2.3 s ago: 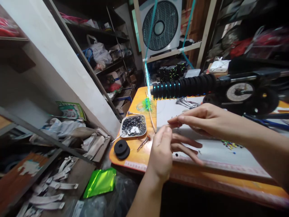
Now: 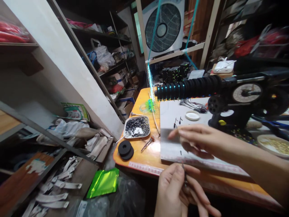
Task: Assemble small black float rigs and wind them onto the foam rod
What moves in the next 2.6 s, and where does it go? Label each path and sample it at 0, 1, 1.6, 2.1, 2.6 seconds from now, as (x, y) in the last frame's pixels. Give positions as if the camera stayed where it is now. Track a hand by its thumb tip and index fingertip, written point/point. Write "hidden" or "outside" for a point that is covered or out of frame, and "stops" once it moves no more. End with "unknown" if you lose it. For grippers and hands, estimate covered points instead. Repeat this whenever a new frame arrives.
small black float rig: (186, 182) (185, 173) hidden hidden hidden
left hand: (172, 163)/(197, 175) (176, 174)/(184, 179) (183, 145)/(182, 144) (184, 117)/(188, 130) (185, 134)/(192, 150)
right hand: (175, 133)/(172, 141) (184, 162)/(182, 173) (192, 164)/(193, 177) (192, 137)/(190, 141) (171, 105)/(171, 117)

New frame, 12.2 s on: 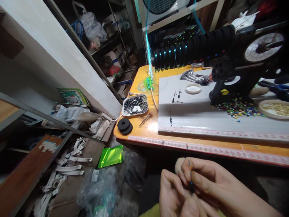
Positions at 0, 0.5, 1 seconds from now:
right hand: (186, 173)/(183, 185) (203, 149)/(197, 149) unknown

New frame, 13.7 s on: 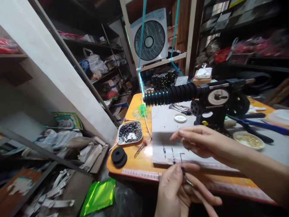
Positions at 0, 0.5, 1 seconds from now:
small black float rig: (183, 173) (188, 180) (188, 180)
left hand: (174, 165)/(198, 168) (183, 185)/(207, 207) (184, 188)/(206, 211)

